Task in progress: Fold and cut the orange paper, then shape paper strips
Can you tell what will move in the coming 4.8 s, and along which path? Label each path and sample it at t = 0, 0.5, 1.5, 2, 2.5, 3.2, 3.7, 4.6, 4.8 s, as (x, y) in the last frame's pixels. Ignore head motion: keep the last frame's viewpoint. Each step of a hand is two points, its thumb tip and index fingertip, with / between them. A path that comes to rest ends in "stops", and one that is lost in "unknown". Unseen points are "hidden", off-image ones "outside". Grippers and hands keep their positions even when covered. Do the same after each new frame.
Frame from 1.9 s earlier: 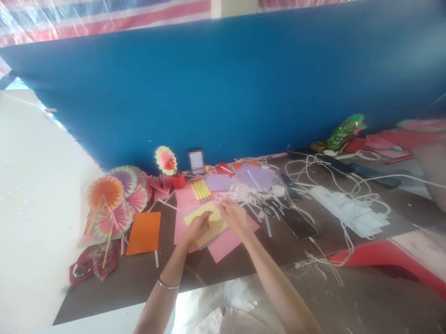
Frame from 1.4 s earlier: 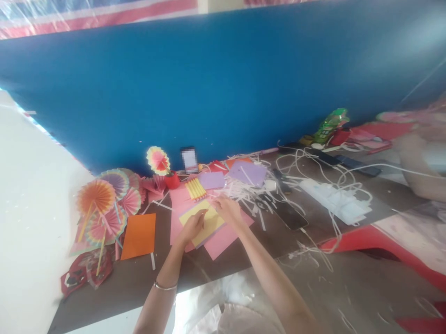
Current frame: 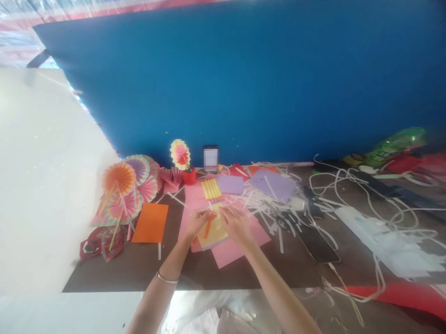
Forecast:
left hand: (212, 211)/(215, 215) (211, 211)/(213, 215) (210, 212)/(213, 216) (207, 207)/(212, 211) (205, 205)/(209, 207) (213, 211)/(214, 206) (214, 214)/(208, 199) (214, 215)/(213, 204) (214, 215)/(213, 204)
right hand: (223, 214)/(217, 212) (223, 221)/(215, 219) (217, 223)/(210, 219) (220, 222)/(209, 211) (222, 220)/(208, 209) (216, 212)/(213, 212) (220, 207)/(215, 208) (220, 204)/(216, 206) (221, 202)/(217, 205)

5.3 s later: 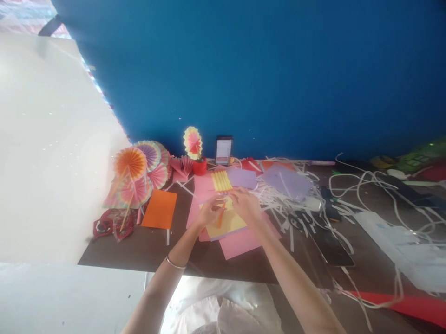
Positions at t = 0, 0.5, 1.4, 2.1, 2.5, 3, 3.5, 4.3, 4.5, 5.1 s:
left hand: (225, 209)/(225, 198) (221, 202)/(221, 196) (220, 202)/(219, 195) (221, 203)/(220, 196) (222, 203)/(221, 196) (222, 206)/(221, 196) (217, 198)/(218, 199) (217, 198)/(218, 198) stops
right hand: (233, 194)/(229, 196) (232, 200)/(227, 202) (228, 205)/(222, 204) (230, 211)/(223, 206) stops

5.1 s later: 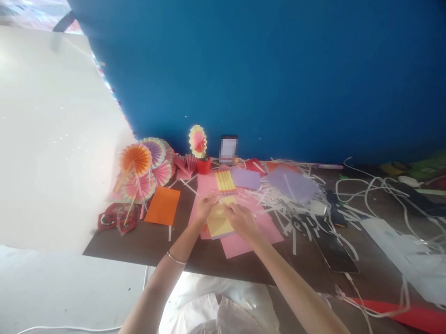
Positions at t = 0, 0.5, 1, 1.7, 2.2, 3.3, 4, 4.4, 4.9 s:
left hand: (219, 197)/(219, 195) (218, 196)/(218, 195) (220, 197)/(219, 196) (220, 197)/(220, 193) (225, 202)/(223, 191) (225, 207)/(225, 192) (228, 210)/(228, 196) stops
right hand: (234, 213)/(224, 205) (234, 213)/(224, 205) (234, 212)/(224, 206) (231, 209)/(224, 207) (230, 208)/(223, 204) (230, 214)/(223, 209) (239, 203)/(232, 201) (241, 199)/(234, 198) (236, 212)/(229, 210)

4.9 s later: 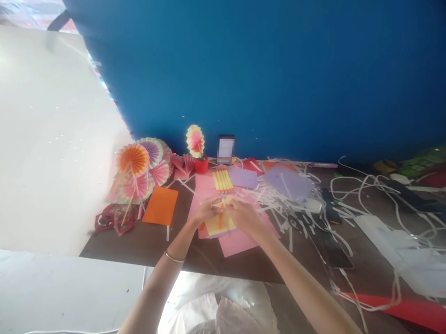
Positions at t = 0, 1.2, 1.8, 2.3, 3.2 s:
left hand: (224, 212)/(228, 197) (226, 212)/(228, 197) (221, 199)/(221, 195) (219, 196)/(220, 193) (223, 202)/(219, 187)

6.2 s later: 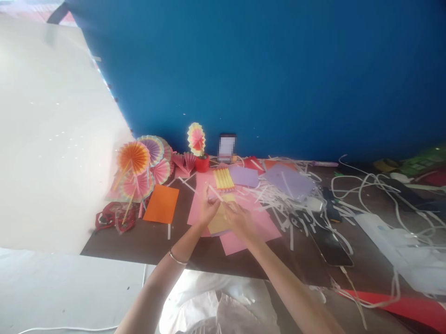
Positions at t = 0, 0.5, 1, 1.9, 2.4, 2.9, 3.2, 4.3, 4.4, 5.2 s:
white paper strip: (216, 194) (216, 194) (213, 194) (211, 193) (210, 194) (194, 195) (196, 197) (202, 204) (201, 203) (186, 186)
left hand: (221, 200)/(208, 182) (220, 198)/(206, 184) (213, 192)/(203, 183) (217, 193)/(214, 187) (224, 199)/(220, 186) (217, 196)/(204, 183) (230, 207)/(231, 205) (202, 184)/(201, 184) (199, 185)/(199, 184) (195, 200)/(198, 193)
right hand: (229, 212)/(221, 203) (229, 212)/(223, 203) (230, 209)/(223, 204) (233, 211)/(225, 205) (234, 210)/(226, 203) (236, 206)/(232, 206) (236, 207)/(232, 206) (269, 196)/(267, 200) (270, 197)/(269, 202) (271, 199)/(271, 201)

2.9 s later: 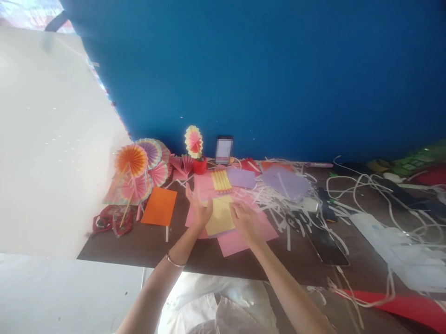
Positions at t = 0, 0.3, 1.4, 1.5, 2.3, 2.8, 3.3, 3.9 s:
white paper strip: (192, 197) (194, 199) (200, 205) (199, 205) (184, 188) (187, 189) stops
left hand: (214, 198)/(201, 185) (227, 208)/(229, 206) (199, 186)/(198, 186) (197, 187)/(197, 186) (193, 202)/(196, 195) (189, 199)/(193, 190) (200, 226)/(194, 221) (196, 220)/(195, 222)
right hand: (233, 207)/(229, 208) (233, 208)/(229, 208) (265, 197)/(264, 201) (266, 198)/(265, 203) (267, 200)/(268, 202) (266, 201)/(267, 203) (268, 200)/(268, 202) (263, 201)/(264, 203)

